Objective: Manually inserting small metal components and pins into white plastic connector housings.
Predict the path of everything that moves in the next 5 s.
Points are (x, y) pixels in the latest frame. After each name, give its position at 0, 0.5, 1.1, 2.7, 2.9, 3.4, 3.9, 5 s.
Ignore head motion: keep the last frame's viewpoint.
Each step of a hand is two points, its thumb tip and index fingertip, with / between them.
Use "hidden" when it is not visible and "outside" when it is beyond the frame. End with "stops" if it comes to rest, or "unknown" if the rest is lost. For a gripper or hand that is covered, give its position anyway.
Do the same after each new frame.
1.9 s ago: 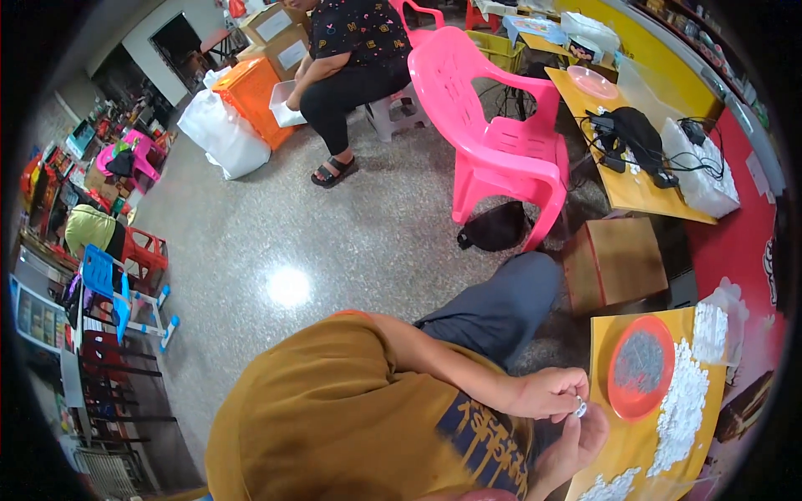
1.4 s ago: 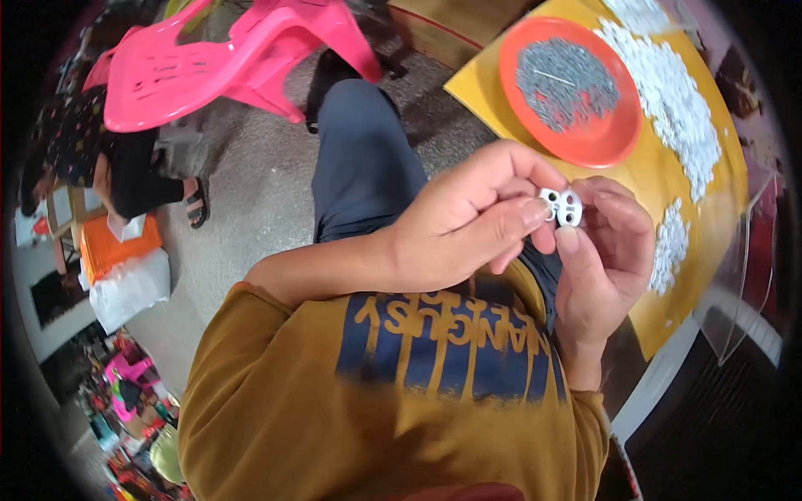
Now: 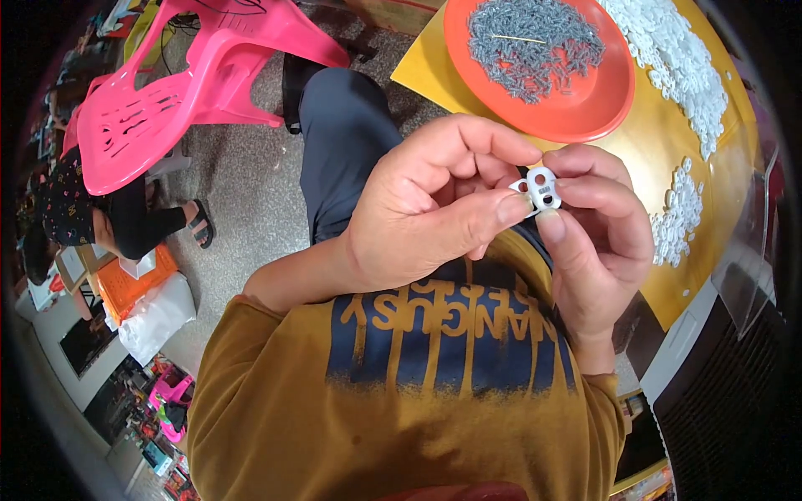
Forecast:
white two-hole plastic housing: (544, 189) (545, 184) (560, 193) (555, 204) (562, 195) (562, 199) (574, 209) (621, 237)
small white plastic insert: (521, 190) (530, 195) (544, 204) (545, 217) (553, 212) (553, 215) (568, 223) hidden
left hand: (520, 202)/(531, 155) (521, 213)/(544, 155) (528, 218)/(557, 163) (526, 230)/(546, 180) (529, 226)/(555, 174) (522, 235)/(556, 178) (540, 236)/(570, 186) unknown
right hand: (544, 223)/(563, 186) (552, 217)/(560, 174) (564, 222)/(570, 179) (543, 239)/(564, 181) (549, 233)/(572, 169) (558, 235)/(573, 180) (576, 241)/(581, 187) (628, 260)/(639, 222)

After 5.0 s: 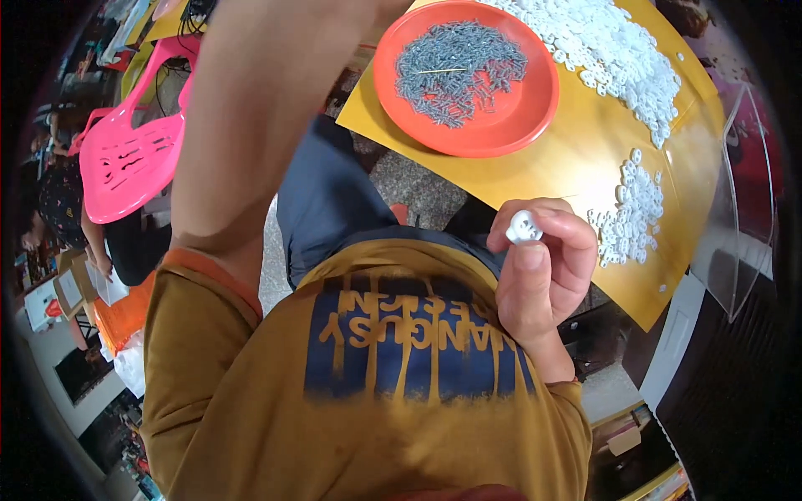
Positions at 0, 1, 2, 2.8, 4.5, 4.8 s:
white two-hole plastic housing: (524, 227) (488, 197) hidden hidden hidden hidden
right hand: (533, 247)/(543, 210) (494, 214)/(498, 191) (522, 284)/(554, 268) (513, 288)/(545, 272) (532, 93)/(533, 86) (506, 97)/(506, 82)

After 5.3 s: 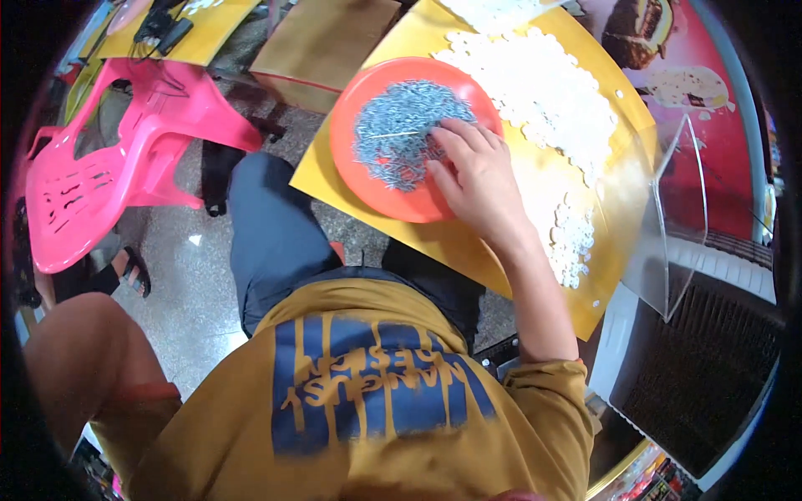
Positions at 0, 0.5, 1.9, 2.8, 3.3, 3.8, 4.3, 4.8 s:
small white plastic insert: hidden hidden (379, 281) (368, 278) (368, 276) (367, 273) (367, 271) (379, 205)
right hand: (423, 160)/(423, 129) (419, 177)/(414, 151) (455, 145)/(454, 137) (446, 125)/(450, 121) (455, 132)/(454, 130) (451, 132)/(452, 129) (453, 135)/(452, 130) (433, 195)/(438, 189)

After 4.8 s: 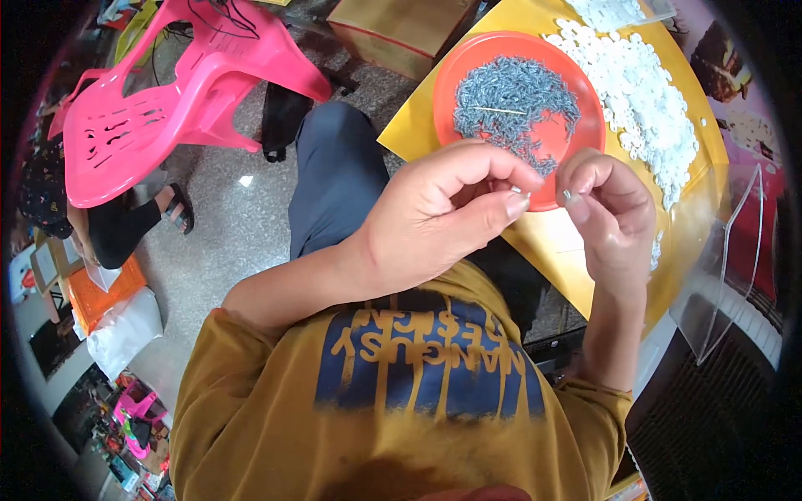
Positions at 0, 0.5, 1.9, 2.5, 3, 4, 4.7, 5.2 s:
small white plastic insert: (516, 190) (541, 206) (532, 226) (533, 231) (530, 233) (532, 232) (508, 226) (496, 209)
small metal spring: (568, 195) (546, 209) (538, 228) (537, 232) (536, 235) (545, 241) (516, 230) (507, 214)
left hand: (517, 202)/(533, 189) (539, 211)/(537, 207) (524, 226)/(528, 205) (522, 240)/(529, 220) (512, 238)/(526, 213) (515, 236)/(525, 217) (495, 229)/(503, 216) (486, 206)/(488, 194)
right hand: (566, 197)/(575, 193) (550, 216)/(558, 210) (548, 230)/(547, 224) (538, 239)/(547, 235) (538, 241)/(546, 237) (534, 252)/(546, 233) (519, 240)/(519, 232) (642, 167)/(643, 157)

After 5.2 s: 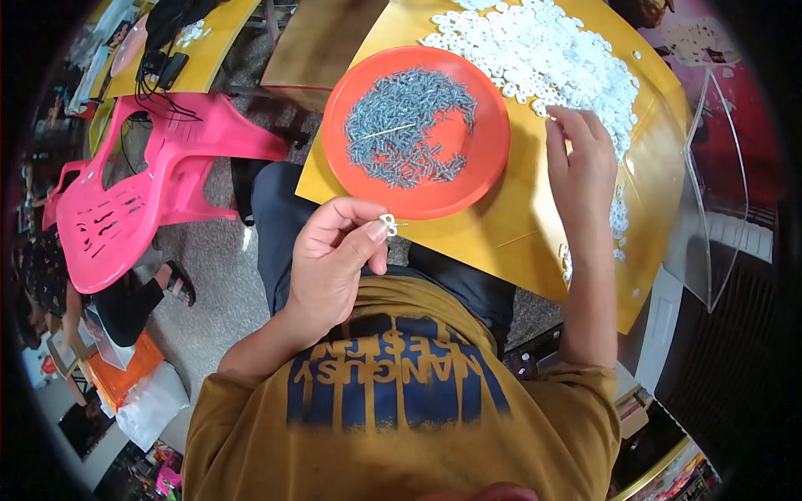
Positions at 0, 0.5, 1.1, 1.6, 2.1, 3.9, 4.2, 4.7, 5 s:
small white plastic insert: (388, 225) (386, 225) (384, 226) (392, 223) (418, 235) (423, 242) (429, 247) (431, 252) (440, 258)
small metal spring: (401, 227) (400, 223) (397, 225) (406, 223) (435, 238) hidden hidden hidden hidden
white two-hole plastic housing: hidden (533, 115) (540, 119) (558, 129) (475, 225) (445, 240) (447, 239) (445, 242) (444, 246)
left hand: (375, 226)/(379, 214) (375, 224)/(378, 214) (374, 225)/(377, 215) (378, 222)/(384, 208) (401, 235)/(419, 207) (408, 244)/(421, 223) (410, 254)/(427, 223) (413, 256)/(427, 217) (419, 260)/(438, 223)
right hand: (556, 125)/(555, 115) (539, 120)/(544, 115) (540, 120)/(543, 113) (569, 128)/(553, 108) (502, 223)/(464, 192) (441, 259)/(445, 225) (454, 257)/(449, 220) (437, 272)/(442, 215) (437, 274)/(438, 218)

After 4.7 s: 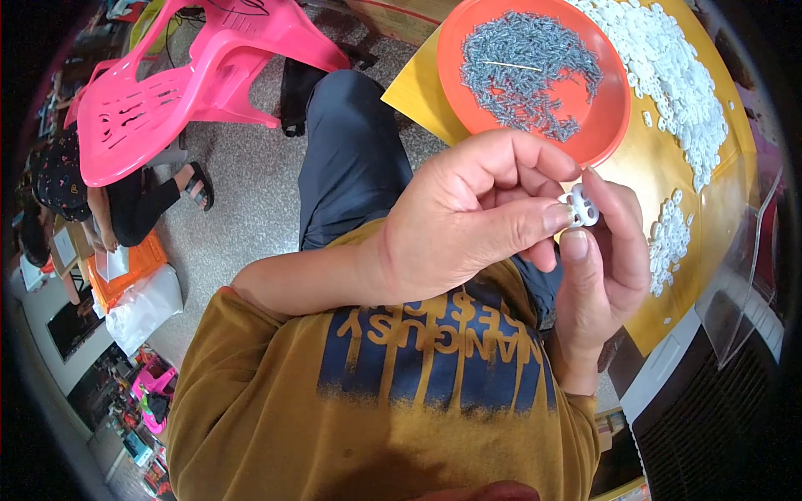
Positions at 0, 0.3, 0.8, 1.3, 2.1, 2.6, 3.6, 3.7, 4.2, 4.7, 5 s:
small white plastic insert: (570, 212) (571, 221) (571, 236) (571, 238) (573, 254) (581, 257) hidden hidden (579, 248) hidden hidden
white two-hole plastic housing: (584, 205) (583, 210) (581, 226) (579, 229) (580, 243) (585, 248) (578, 242) (578, 237) (585, 240) (589, 232) (592, 226)
left hand: (554, 209)/(571, 171) (553, 215)/(574, 182) (557, 239)/(565, 209) (554, 248)/(559, 213) (551, 269)/(563, 224) (558, 267)/(565, 236) (556, 257)/(563, 232) (557, 256)/(563, 232) (559, 256)/(568, 221) (563, 248)/(579, 214) (576, 232)/(583, 216)
right hand: (562, 236)/(589, 175) (562, 238)/(587, 177) (580, 254)/(581, 191) (587, 262)/(574, 201) (594, 291)/(575, 206) (599, 286)/(583, 216) (597, 277)/(581, 217) (597, 272)/(581, 216) (597, 281)/(585, 203) (586, 252)/(607, 206) (589, 257)/(612, 203)

